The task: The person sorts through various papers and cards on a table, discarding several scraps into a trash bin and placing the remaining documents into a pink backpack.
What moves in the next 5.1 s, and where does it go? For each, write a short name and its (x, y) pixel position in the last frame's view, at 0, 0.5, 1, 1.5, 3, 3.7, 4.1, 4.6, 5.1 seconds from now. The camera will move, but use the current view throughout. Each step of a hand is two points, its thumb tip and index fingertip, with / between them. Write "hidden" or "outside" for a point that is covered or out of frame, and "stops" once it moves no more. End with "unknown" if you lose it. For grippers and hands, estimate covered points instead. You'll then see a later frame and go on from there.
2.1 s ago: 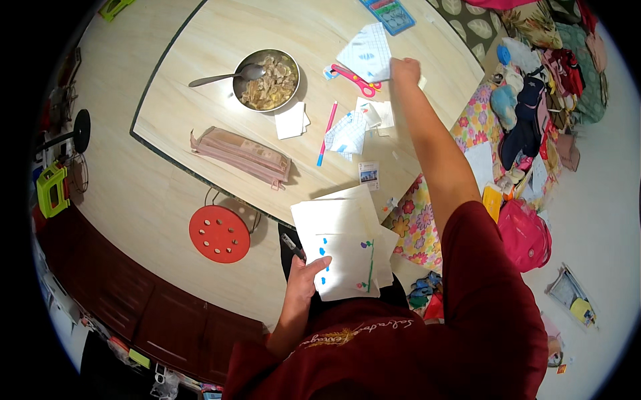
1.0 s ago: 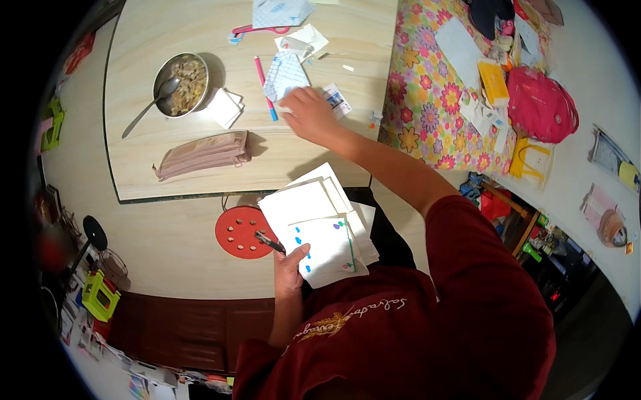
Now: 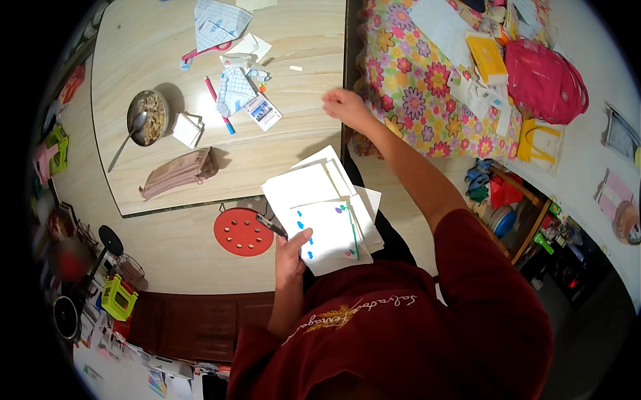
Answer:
stack of white papers with drawing: (320, 213) (296, 220) (287, 217) (286, 214) (278, 152) (275, 140) stops
black pen: (271, 226) (251, 240) (247, 237) (249, 235) (245, 174) (245, 167) (261, 150) (246, 145) (202, 117)
pink scissors: (207, 50) (207, 50) (207, 50) (200, 46) (326, 92) (278, 147) stops
left hand: (310, 232)/(301, 211) (286, 241)/(277, 221) (280, 237)/(270, 218) (282, 236)/(273, 216) (275, 170)/(273, 160) (264, 173)/(251, 169) (273, 162)/(271, 160) (258, 159)/(258, 156) (215, 127)/(215, 124)
right hand: (320, 107)/(320, 103) (248, 122)/(238, 114) (251, 79)/(247, 78) (213, 43)/(200, 30) (332, 87)/(328, 88) (293, 126)/(295, 115) (305, 122)/(304, 117) (294, 114)/(295, 111) (221, 97)/(229, 83)

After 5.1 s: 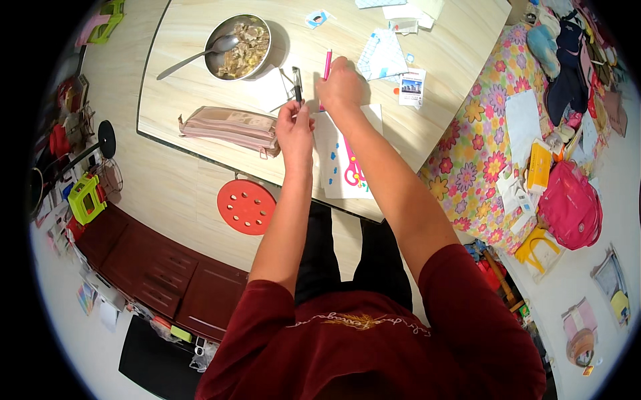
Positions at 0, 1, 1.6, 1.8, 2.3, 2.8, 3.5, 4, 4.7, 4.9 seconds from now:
black pen: (297, 88) (304, 68) stops
pink marker with blue cap: (325, 78) (310, 66) stops
small card with building picture: (412, 87) (412, 87) (414, 88) (424, 97) (438, 83) stops
small folded blue grid paper: (382, 56) (382, 56) (382, 56) (396, 50) (334, 47) (342, 75) (356, 62) stops
large blue grid paper scrap: (379, 3) (379, 3) (379, 3) (379, 3) (379, 3) (379, 3) outside outside (381, 21) (351, 34)
white paper scraps: (409, 17) (409, 17) (409, 17) (409, 17) (409, 17) (409, 17) (403, 18) (399, 18) (378, 59) (352, 82)
left hand: (305, 106)/(304, 103) (362, 72)/(347, 47) (361, 57)/(352, 51) (379, 49)/(365, 42) (313, 58)/(312, 58) (315, 77)/(315, 75) (372, 18)/outside (397, 31)/(397, 6) (369, 27)/(377, 28) (333, 53)/(350, 50)
right hand: (321, 78)/(337, 69) (415, 92)/(434, 88) (408, 91)/(415, 92) (422, 98)/(423, 100) (433, 91)/(447, 79) (409, 59)/(420, 45) (404, 34)/outside (399, 23)/(397, 2) (375, 53)/(371, 25) (357, 79)/(352, 39)

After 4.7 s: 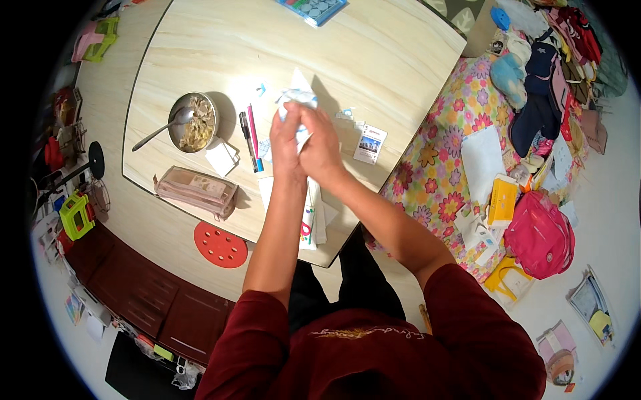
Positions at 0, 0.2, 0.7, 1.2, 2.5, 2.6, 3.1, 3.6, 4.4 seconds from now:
large blue grid paper scrap: (297, 104) (272, 121) (280, 159) (290, 175) (310, 162) (311, 153) (319, 164) (305, 180) (251, 254)
white paper scraps: (301, 137) (279, 161) (293, 191) (297, 208) (314, 198) (312, 193) (319, 211) (291, 233) (262, 281)
small blue-white paper scrap: (346, 114) (346, 114) (346, 114) (340, 115) (329, 139) (314, 170) hidden hidden hidden
left hand: (292, 106)/(302, 104) (262, 135)/(280, 128) (259, 151)/(274, 151) (269, 164)/(283, 163) (293, 147)/(307, 153) (294, 141)/(308, 150) (300, 159)/(316, 160) (280, 176)/(306, 179) (240, 248)/(246, 245)
right hand: (299, 130)/(295, 104) (284, 157)/(277, 121) (347, 142)/(350, 119) (330, 128)/(344, 110) (327, 142)/(330, 134) (316, 173)/(318, 163) (322, 195)/(324, 191) (299, 231)/(297, 219) (277, 283)/(276, 280)

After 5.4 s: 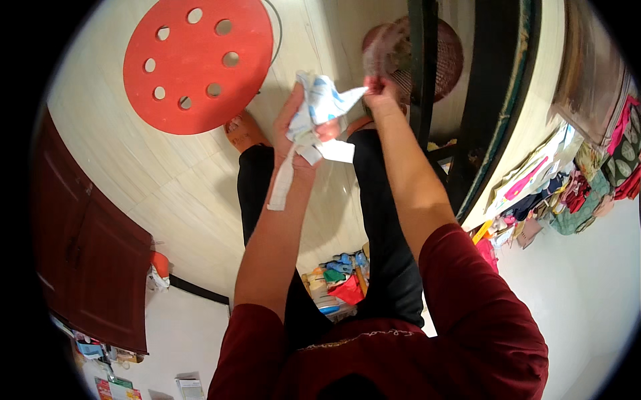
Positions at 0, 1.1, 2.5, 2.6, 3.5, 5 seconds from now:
pink wastebasket with plastic liner: (413, 60) (347, 91) stops
left hand: (294, 84)/(321, 85) (325, 154)/(329, 162) (555, 140)/(554, 147) (557, 143)/(552, 143) (551, 143)/(547, 146) (561, 137)/(563, 147)
right hand: (382, 78)/(379, 75) (404, 239)/(400, 228) (562, 144)/(562, 143) (559, 139)/(560, 138) (549, 141)/(551, 141) (586, 98)/(587, 90)

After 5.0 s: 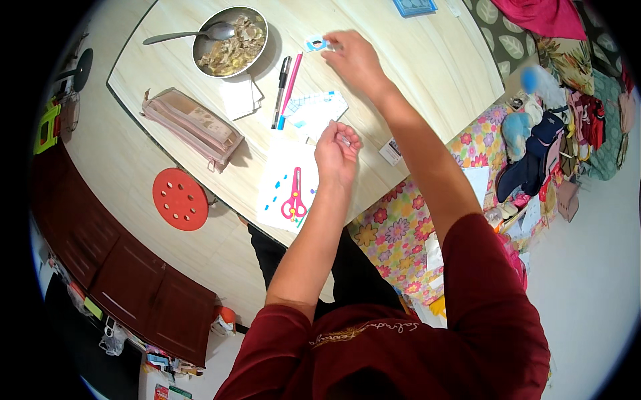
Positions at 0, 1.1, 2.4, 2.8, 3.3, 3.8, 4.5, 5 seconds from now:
small blue cartoon sticker: (317, 44) hidden (271, 228) (238, 260) (233, 252) (239, 230) hidden hidden
small white paper slip: (454, 8) (454, 8) hidden (214, 270) (214, 266) (216, 250) (203, 250) (199, 267)
left hand: (332, 122)/(341, 128) (341, 128)/(347, 146) (255, 216)/(265, 204) (224, 250)/(230, 240) (220, 244)/(224, 235) (226, 224)/(229, 218) (209, 229)/(221, 217) (212, 247)/(215, 242)
right hand: (327, 55)/(330, 41) (448, 27)/(447, 22) (275, 208)/(275, 187) (232, 251)/(231, 228) (236, 251)/(228, 254) (239, 236)/(235, 234) (232, 249)/(227, 229) (228, 263)/(224, 244)

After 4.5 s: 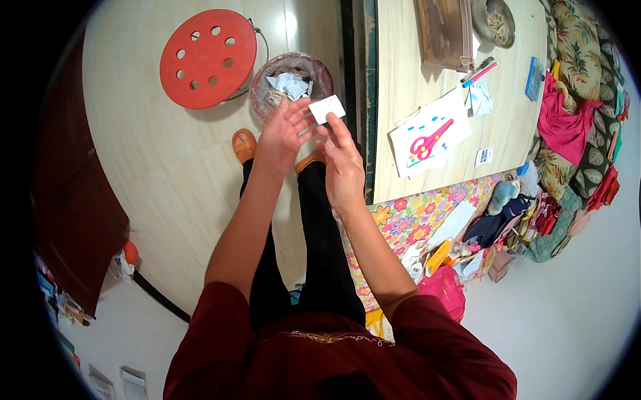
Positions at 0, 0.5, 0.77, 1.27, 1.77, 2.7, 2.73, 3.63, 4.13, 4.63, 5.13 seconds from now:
small white paper slip: (327, 109) (324, 123) (332, 126) (365, 137) (373, 139) (388, 138) (388, 139) (392, 139) (390, 135) (385, 136) (378, 135)
left hand: (287, 101)/(303, 101) (311, 119)/(313, 117) (322, 120)/(323, 120) (360, 135)/(354, 129) (370, 138)/(367, 128) (378, 137)/(379, 130) (379, 137)/(380, 131) (374, 157)/(381, 137) (369, 148)/(372, 135) (370, 147)/(372, 132) (362, 137)/(369, 132)
right hand: (329, 143)/(330, 116) (337, 155)/(330, 129) (362, 154)/(352, 131) (373, 147)/(370, 141) (380, 150)/(375, 145) (390, 148)/(387, 143) (390, 148)/(388, 143) (392, 148)/(392, 144) (391, 146)/(389, 141) (383, 149)/(387, 139) (394, 147)/(396, 138)

